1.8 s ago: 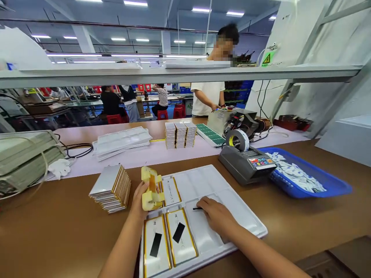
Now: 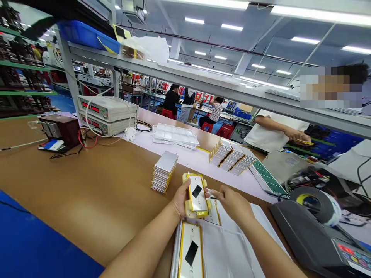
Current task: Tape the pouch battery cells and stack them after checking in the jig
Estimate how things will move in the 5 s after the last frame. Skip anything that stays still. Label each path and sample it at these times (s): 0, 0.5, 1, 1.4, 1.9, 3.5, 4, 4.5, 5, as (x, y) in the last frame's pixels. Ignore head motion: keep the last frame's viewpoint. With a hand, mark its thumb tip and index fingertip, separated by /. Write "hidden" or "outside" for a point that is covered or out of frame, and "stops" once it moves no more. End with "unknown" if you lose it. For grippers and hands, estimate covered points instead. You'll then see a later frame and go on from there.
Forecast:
yellow plastic jig: (197, 197) (197, 189) (192, 188) (194, 191) (196, 190) hidden (214, 187) (201, 190) (193, 186)
pouch cell with black tape: (197, 192) (203, 186) (197, 185) (198, 188) hidden hidden hidden hidden hidden
silver pouch cell with yellow edges: (213, 212) (213, 212) (213, 202) (219, 184) (198, 187) hidden (169, 154) stops
thin black tweezers: (228, 214) (225, 200) (224, 199) (222, 197) (220, 195) (216, 216) (217, 216) (211, 250) hidden
left hand: (191, 178)/(205, 184) (199, 178)/(205, 178) (195, 180)/(200, 179) (194, 178)/(202, 180) (189, 175)/(202, 178) unknown
right hand: (215, 191)/(222, 199) (230, 200)/(227, 196) (217, 193)/(219, 202) (222, 182)/(219, 185) (221, 190)/(226, 199) (220, 208)/(219, 216) (220, 211)/(219, 215) (218, 248)/(214, 240) (200, 238)/(197, 239)

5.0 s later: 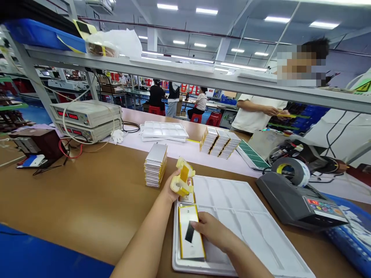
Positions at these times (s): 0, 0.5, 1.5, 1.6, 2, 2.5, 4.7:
yellow plastic jig: (183, 178) (188, 185) (177, 177) (176, 179) (186, 183) (186, 182) (195, 175)
pouch cell with black tape: (191, 232) (190, 182) (178, 175) (178, 176) hidden hidden hidden
silver pouch cell with yellow edges: (187, 197) hidden hidden hidden (188, 179) (188, 178) (157, 149)
white plastic tray: (232, 216) (232, 216) (232, 216) (232, 216) (232, 216) (232, 216) (224, 211)
thin black tweezers: hidden hidden hidden hidden hidden (218, 193) (243, 207)
left hand: (181, 170)/(188, 173) (181, 169)/(195, 170) (181, 177)/(183, 167) (181, 176)/(182, 165) (178, 169)/(190, 167) (189, 180)/(193, 169) (196, 169)/(193, 168)
right hand: (193, 222)/(192, 224) (194, 176)/(199, 178) unknown

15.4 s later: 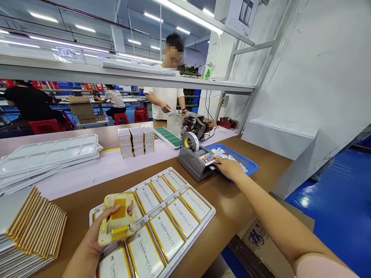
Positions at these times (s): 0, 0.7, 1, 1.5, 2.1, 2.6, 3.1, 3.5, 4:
thin black tweezers: hidden hidden (191, 199) (207, 171) (216, 164) (189, 206) (177, 199) (219, 164) (221, 170)
tape strip with white printed backing: hidden (199, 187) (197, 206) stops
tape strip with white printed backing: hidden hidden hidden hidden hidden (186, 211) (184, 218) stops
right hand: (215, 163)/(214, 157) (204, 182)/(204, 182) (199, 210)/(189, 201) (207, 175)/(204, 167) (213, 166)/(216, 158) (193, 207)/(183, 203) (178, 204)/(174, 198) (217, 163)/(216, 156) (217, 169)/(222, 164)

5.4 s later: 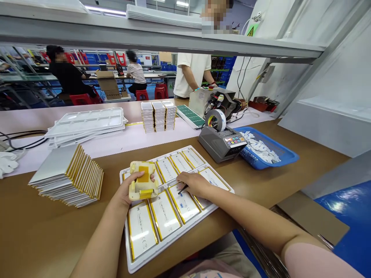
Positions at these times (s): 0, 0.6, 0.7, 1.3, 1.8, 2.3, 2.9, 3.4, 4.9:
yellow plastic jig: (143, 181) (142, 179) (143, 180) (141, 182) (137, 179) (139, 175) (138, 180) (119, 179) (129, 180)
thin black tweezers: (183, 189) (243, 145) (245, 148) (161, 219) (167, 194) (245, 146) (221, 162) (134, 233) (141, 215)
tape strip with white printed backing: hidden (237, 151) (238, 153) (159, 221) (165, 223) stops
tape strip with white printed backing: hidden hidden hidden hidden hidden hidden (213, 157) (138, 235) (139, 232)
left hand: (145, 174)/(151, 172) (146, 173)/(152, 170) (146, 173)/(151, 170) (142, 175)/(150, 173) (138, 173)/(144, 169) (141, 170)/(147, 166) (138, 173)/(145, 169) (114, 174)/(121, 166) (125, 175)/(133, 169)
right hand: (182, 185)/(179, 180) (240, 145)/(240, 138) (239, 147)/(242, 139) (165, 225)/(160, 220) (169, 190)/(166, 189) (242, 144)/(242, 138) (216, 164)/(213, 154) (136, 247)/(131, 224) (141, 211)/(142, 214)

